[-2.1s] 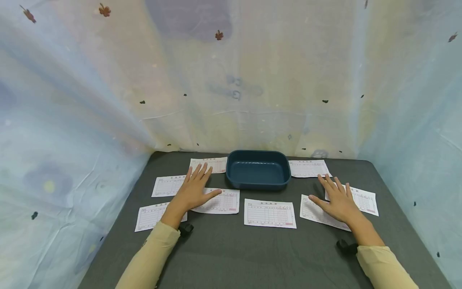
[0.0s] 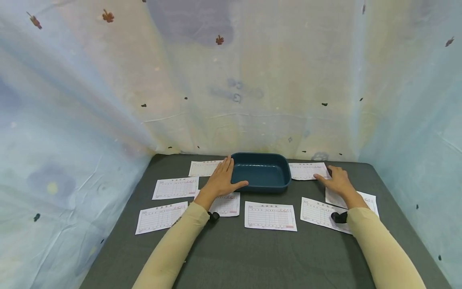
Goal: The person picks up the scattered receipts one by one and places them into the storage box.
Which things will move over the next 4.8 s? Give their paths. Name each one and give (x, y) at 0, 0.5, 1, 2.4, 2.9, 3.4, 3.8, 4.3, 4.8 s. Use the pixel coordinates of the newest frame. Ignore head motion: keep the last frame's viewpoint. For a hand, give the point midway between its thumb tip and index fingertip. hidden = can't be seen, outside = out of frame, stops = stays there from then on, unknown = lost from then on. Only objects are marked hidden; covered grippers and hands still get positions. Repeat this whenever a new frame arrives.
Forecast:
white printed paper receipt: (309, 171) (309, 171) (310, 171) (314, 170) (318, 166) (312, 159) (295, 163) (283, 166) (274, 165)
right hand: (321, 171) (321, 172) (320, 175) (335, 171) (341, 171) (333, 168) (317, 169) (304, 170) (294, 168)

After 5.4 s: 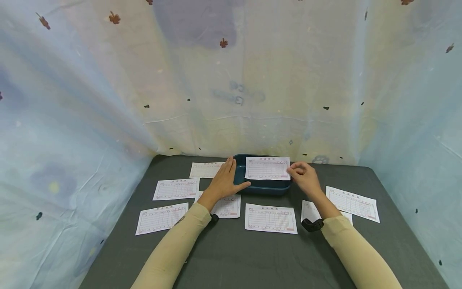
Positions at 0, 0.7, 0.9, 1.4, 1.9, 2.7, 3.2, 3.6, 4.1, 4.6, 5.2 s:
white printed paper receipt: (268, 169) (262, 170) (260, 171) (259, 172) (256, 178) stops
right hand: (287, 170) (279, 169) (278, 170) (276, 172) (276, 173) (286, 173) (303, 178) (316, 182) (331, 185) (344, 189) (360, 193)

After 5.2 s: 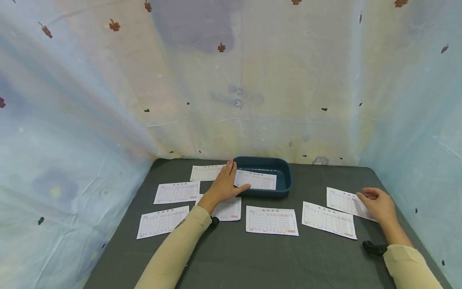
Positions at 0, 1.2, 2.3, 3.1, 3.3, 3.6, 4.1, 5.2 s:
white printed paper receipt: (351, 204) (353, 205) (349, 193) (336, 178) (331, 176) (324, 171) (306, 170) (274, 172)
right hand: (361, 193) (374, 205) (378, 197) (364, 183) (357, 182) (349, 177) (332, 174) (296, 169)

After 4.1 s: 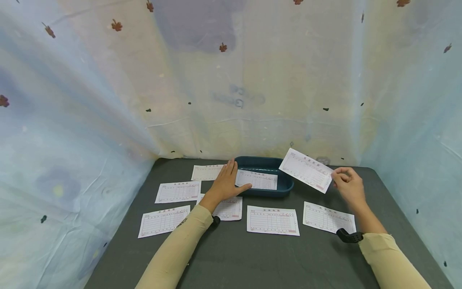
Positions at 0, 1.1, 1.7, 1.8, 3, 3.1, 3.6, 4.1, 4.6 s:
white printed paper receipt: (307, 170) (275, 172) (267, 172) (266, 173) (263, 178) (263, 179) (259, 180) stops
right hand: (333, 174) (297, 169) (287, 168) (286, 168) (281, 171) (281, 171) (283, 172) (292, 175) (304, 182)

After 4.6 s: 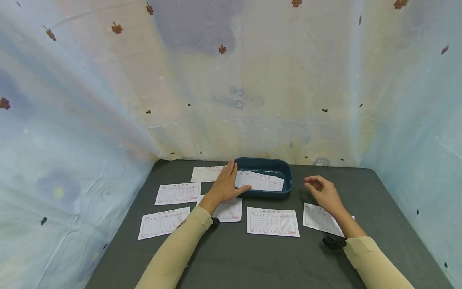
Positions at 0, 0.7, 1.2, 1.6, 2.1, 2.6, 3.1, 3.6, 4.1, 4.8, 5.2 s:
white printed paper receipt: (323, 220) (323, 220) (323, 220) (323, 220) (323, 220) (323, 220) (323, 220) (333, 222) (330, 220) (329, 220) (327, 216)
right hand: (304, 183) (318, 194) (330, 201) (338, 205) (345, 209) (346, 214) (346, 216) (346, 220) (347, 221) (349, 216) (347, 210)

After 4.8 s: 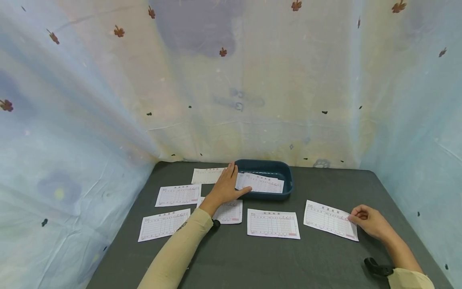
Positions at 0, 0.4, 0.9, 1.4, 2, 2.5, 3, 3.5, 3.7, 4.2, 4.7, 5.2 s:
white printed paper receipt: (331, 220) (329, 216) (328, 198) (326, 186) (310, 175) (294, 172) (279, 169) (268, 171) (267, 173) (264, 178) stops
right hand: (349, 218) (347, 212) (348, 198) (347, 189) (329, 178) (313, 172) (296, 168) (283, 169) (281, 169) (276, 174) stops

